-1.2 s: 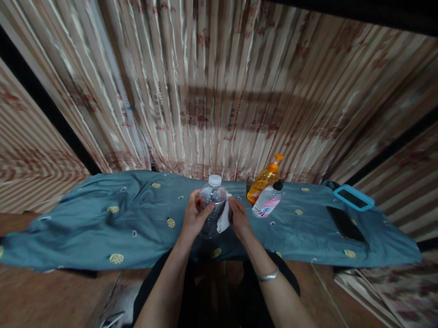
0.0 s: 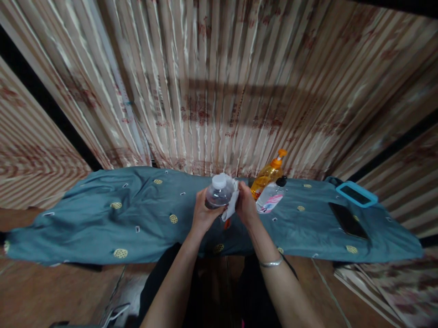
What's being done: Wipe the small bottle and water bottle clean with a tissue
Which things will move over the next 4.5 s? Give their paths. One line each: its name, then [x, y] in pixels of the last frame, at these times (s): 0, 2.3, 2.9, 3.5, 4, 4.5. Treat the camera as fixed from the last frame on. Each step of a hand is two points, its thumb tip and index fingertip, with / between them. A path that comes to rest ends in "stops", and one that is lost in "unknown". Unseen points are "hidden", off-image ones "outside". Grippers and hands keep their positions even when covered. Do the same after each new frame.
clear water bottle with white cap and orange label: [218, 198] [219, 199] [192, 198] [174, 189] stops
white tissue: [232, 200] [231, 198] [220, 227] [236, 200] [216, 194] [223, 221]
left hand: [226, 206]/[213, 189] [226, 207]/[213, 189] [186, 193]/[178, 189] [184, 191]/[161, 179] [182, 195]/[156, 180] unknown
right hand: [238, 181]/[226, 182] [232, 180]/[221, 186] [219, 207]/[208, 212] [235, 211]/[237, 201] [216, 201]/[214, 195] [234, 235]/[222, 222]

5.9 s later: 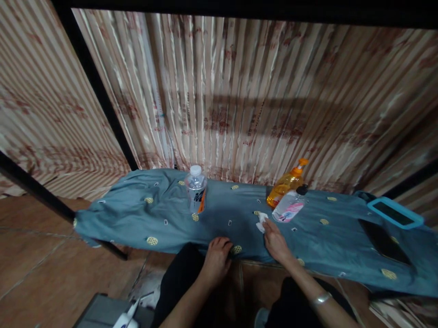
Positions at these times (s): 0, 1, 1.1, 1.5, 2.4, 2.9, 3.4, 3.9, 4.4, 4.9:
white tissue: [261, 221] [259, 209] [257, 203] [220, 193] [265, 222] [231, 197] [225, 228] [278, 231] [257, 218] [229, 195]
right hand: [267, 234]/[259, 223] [261, 215]/[257, 208] [257, 209]/[254, 202] [221, 203]/[218, 194] [269, 230]/[263, 219] [231, 205]/[229, 198] [237, 240]/[225, 230] [284, 246]/[276, 233] [260, 228]/[254, 218] [230, 203]/[227, 195]

